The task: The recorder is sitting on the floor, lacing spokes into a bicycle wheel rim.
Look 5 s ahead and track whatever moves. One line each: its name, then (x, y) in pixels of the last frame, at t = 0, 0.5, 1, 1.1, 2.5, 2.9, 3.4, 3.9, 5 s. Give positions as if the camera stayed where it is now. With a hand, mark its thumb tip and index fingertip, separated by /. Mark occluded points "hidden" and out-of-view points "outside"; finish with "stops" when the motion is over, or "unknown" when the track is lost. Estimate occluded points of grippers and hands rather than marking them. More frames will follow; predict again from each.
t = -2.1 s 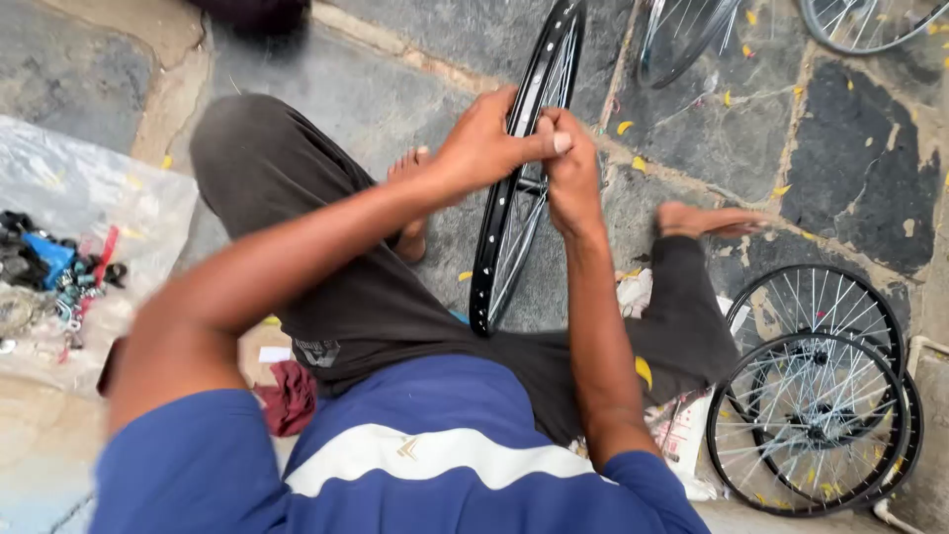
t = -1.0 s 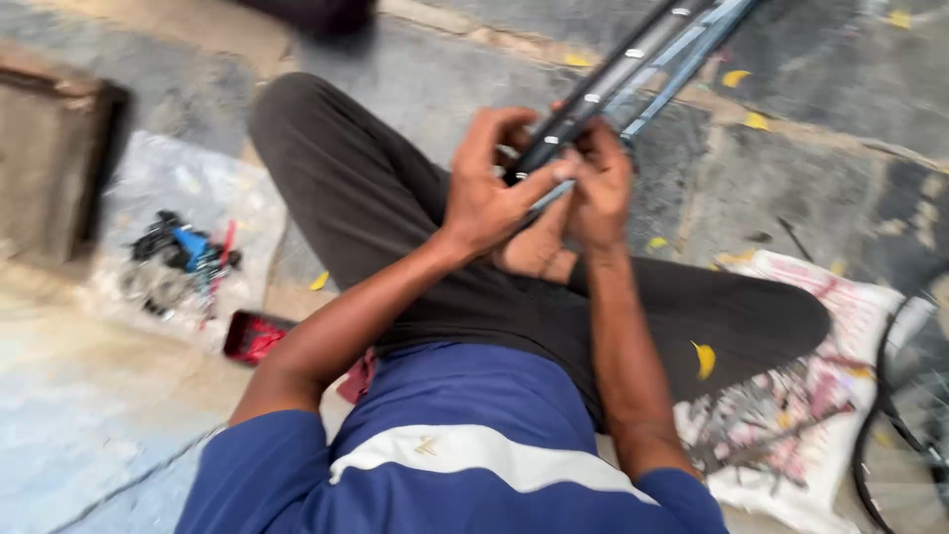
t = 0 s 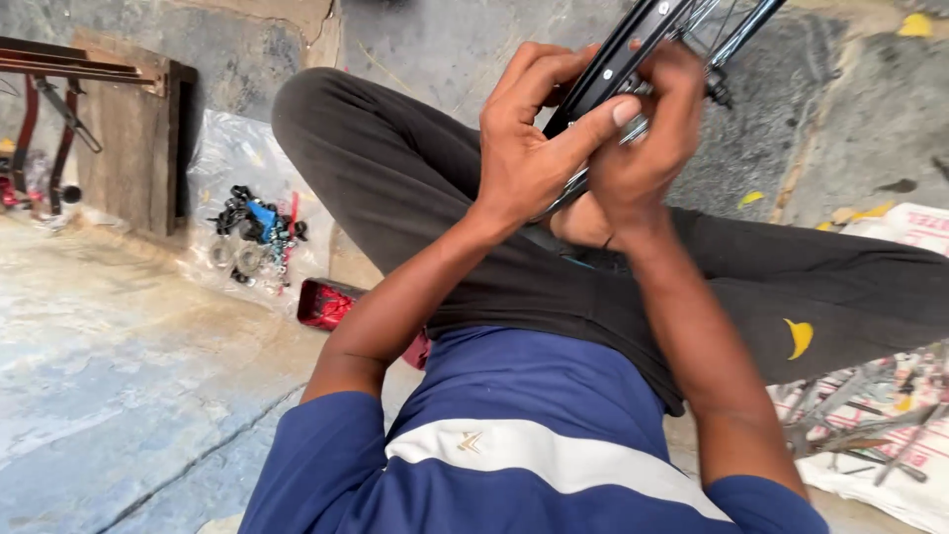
black spoked bicycle wheel: (675, 62) (696, 25) (679, 52) (686, 39) (645, 49) (615, 67) (634, 52) (629, 77) (618, 59)
round metal spoke wrench: (635, 128) (656, 68) (604, 121) (615, 107) (595, 64) (553, 115) (579, 109) (602, 103) hidden
left hand: (625, 109)/(605, 44) (610, 70)/(577, 101) (572, 84)/(586, 76) (583, 84)/(592, 74) (566, 54)/(530, 91) (525, 84)/(521, 79) (555, 86)/(551, 74) (565, 73)/(528, 110) (527, 93)/(513, 115)
right hand: (611, 86)/(641, 57) (651, 81)/(675, 49) (581, 118)/(602, 100) (587, 94)/(616, 77) (590, 78)/(617, 35) (545, 128)/(551, 110) (564, 85)/(588, 79) (593, 127)/(618, 97) (559, 106)/(554, 82)

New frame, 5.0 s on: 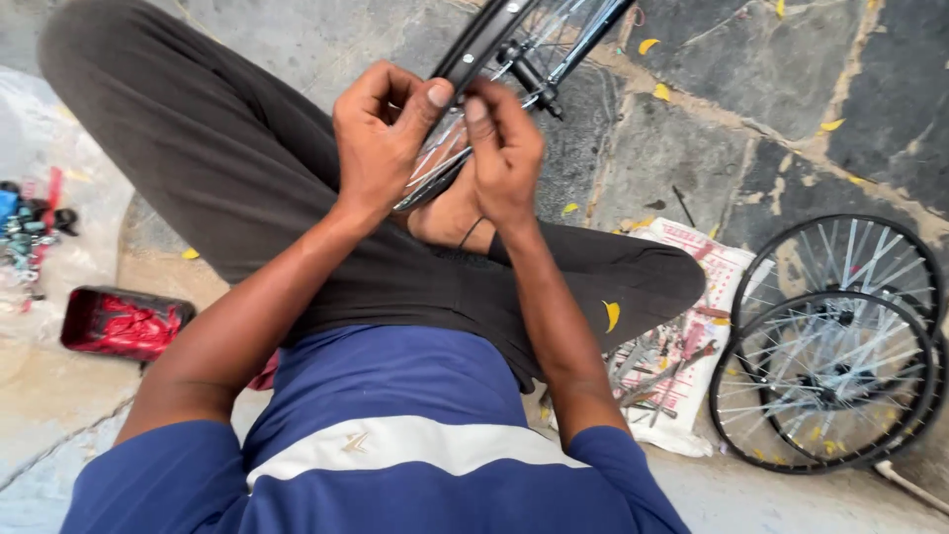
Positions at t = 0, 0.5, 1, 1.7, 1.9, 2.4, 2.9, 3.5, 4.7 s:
black spoked bicycle wheel: (522, 71) (512, 82) (526, 71) (523, 79) (533, 65) (576, 86) (553, 92) (550, 78) (558, 79)
round metal spoke wrench: hidden (460, 119) (469, 116) (498, 108) (476, 100) (457, 128) (457, 134) (510, 111) (458, 132)
left hand: (444, 89)/(427, 109) (446, 90)/(455, 91) (453, 79)/(442, 78) (459, 64)/(433, 98) (445, 82)/(426, 107) (440, 140)/(428, 138) (388, 118)/(413, 126) (390, 117)/(396, 139) (426, 105)/(440, 105)
right hand: (471, 105)/(464, 84) (448, 124)/(475, 117) (467, 117)/(476, 103) (491, 122)/(500, 110) (457, 108)/(470, 75) (446, 163)/(457, 116) (438, 151)/(467, 145) (487, 137)/(526, 108) (448, 149)/(472, 134)

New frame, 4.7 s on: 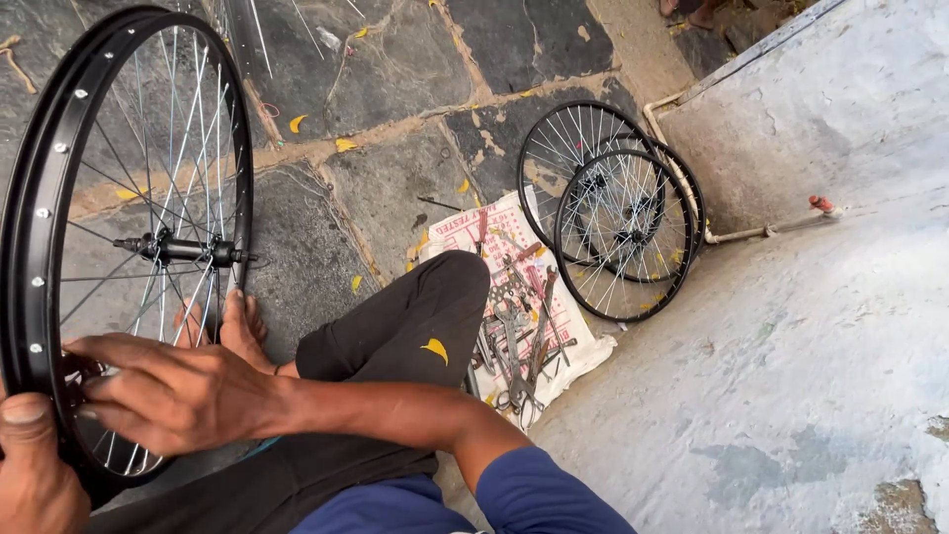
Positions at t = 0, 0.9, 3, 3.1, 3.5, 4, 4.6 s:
black spoked bicycle wheel: (148, 249) (151, 237) hidden (137, 231) (143, 236) (152, 242) (144, 250)
round metal spoke wrench: (83, 380) (74, 329) (120, 318) (124, 297) (78, 366) (91, 375) (122, 311)
left hand: (24, 390)/(65, 360) (34, 372)/(73, 388) unknown
right hand: (97, 395)/(96, 371) (91, 360)/(71, 319) (111, 355)/(129, 322) (124, 333)/(147, 294) (96, 407)/(69, 353) (98, 389)/(109, 361) (124, 346)/(129, 326)

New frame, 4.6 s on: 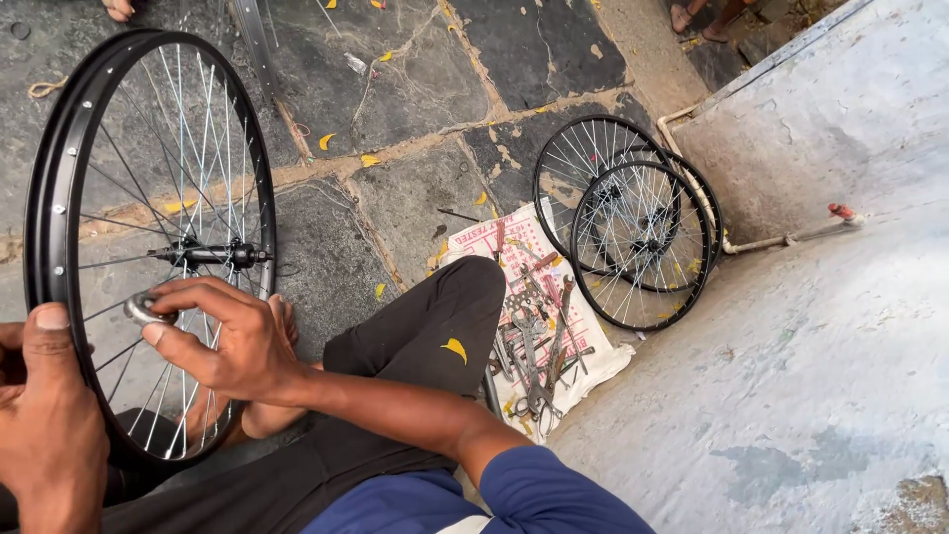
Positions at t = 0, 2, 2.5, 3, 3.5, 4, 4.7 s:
round metal spoke wrench: (148, 309) (136, 323) (89, 370) (87, 367) (88, 349) (66, 349) (95, 356)
left hand: (57, 333)/(64, 344) (6, 398)/(49, 396) (54, 413)/(83, 399) (42, 393)/(89, 371) (39, 406)/(82, 387) (35, 399)/(69, 381) (68, 367)/(85, 371)
right hand: (149, 341)/(154, 323) (136, 357)/(139, 318) (97, 393)/(66, 359) (108, 383)/(109, 360) (102, 391)/(113, 353) (95, 365)/(71, 340) (100, 388)/(108, 354)

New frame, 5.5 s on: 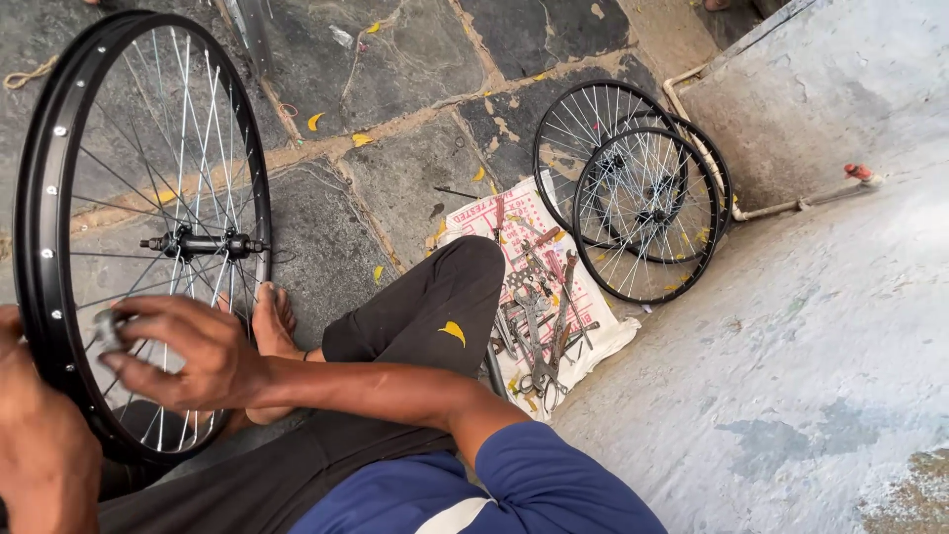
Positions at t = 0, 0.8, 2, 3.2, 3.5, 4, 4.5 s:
black spoked bicycle wheel: (166, 243) (139, 229) (173, 248) (117, 264) (116, 252) (99, 290) (155, 257)
round metal spoke wrench: (111, 329) (95, 346) (123, 374) (129, 332) (158, 303) (143, 303) (125, 357)
left hand: (12, 343)/(57, 333) (50, 369)/(63, 388) (60, 356)/(87, 361) (40, 344)/(45, 342) (66, 336)/(55, 344) (28, 314)/(55, 354) (60, 372)/(80, 392)
right hand: (107, 375)/(114, 338) (112, 369)/(78, 318) (134, 371)/(123, 345) (128, 339)/(86, 304) (130, 307)/(120, 289) (154, 318)/(160, 283) (133, 379)/(92, 340)

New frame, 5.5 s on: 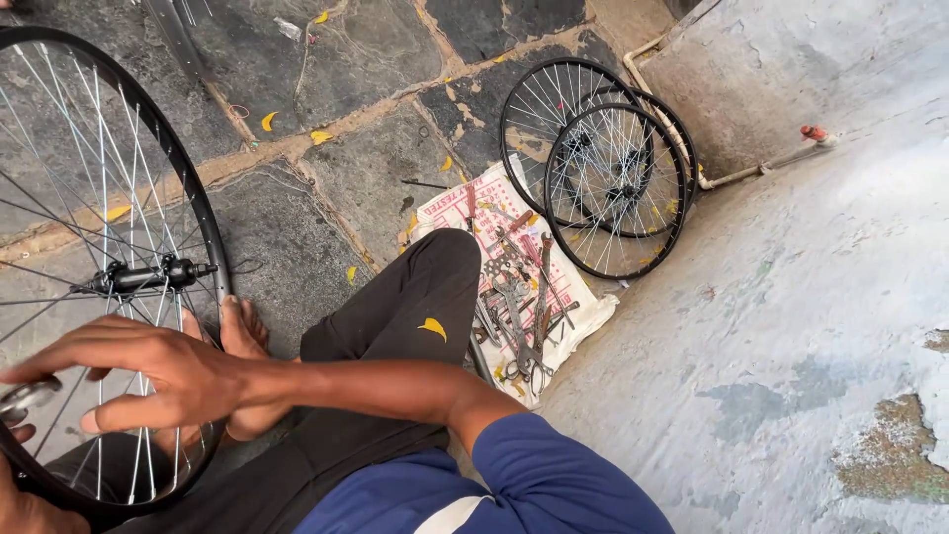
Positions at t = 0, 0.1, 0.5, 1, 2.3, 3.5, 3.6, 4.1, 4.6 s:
black spoked bicycle wheel: (116, 276) (115, 268) (112, 265) (120, 262) (105, 256) (103, 275) (100, 273) (129, 260) (133, 277)
round metal spoke wrench: (27, 396) (29, 393) (26, 397) (39, 372) (29, 380) (71, 356) (69, 339) (53, 391) (72, 397)
left hand: (3, 443)/(14, 411) (50, 452)/(25, 417) (16, 432)/(16, 396) outside/(42, 426) outside/(43, 402) outside/(21, 417) outside/(26, 417) (8, 435)/(42, 402) (39, 439)/(36, 431)
right hand: (84, 405)/(37, 355) (78, 408)/(10, 362) (26, 424)/(27, 389) (61, 400)/(57, 367) (40, 415)/(33, 376) (70, 396)/(74, 351) (80, 377)/(86, 334) (78, 422)/(12, 394) (100, 428)/(49, 394)

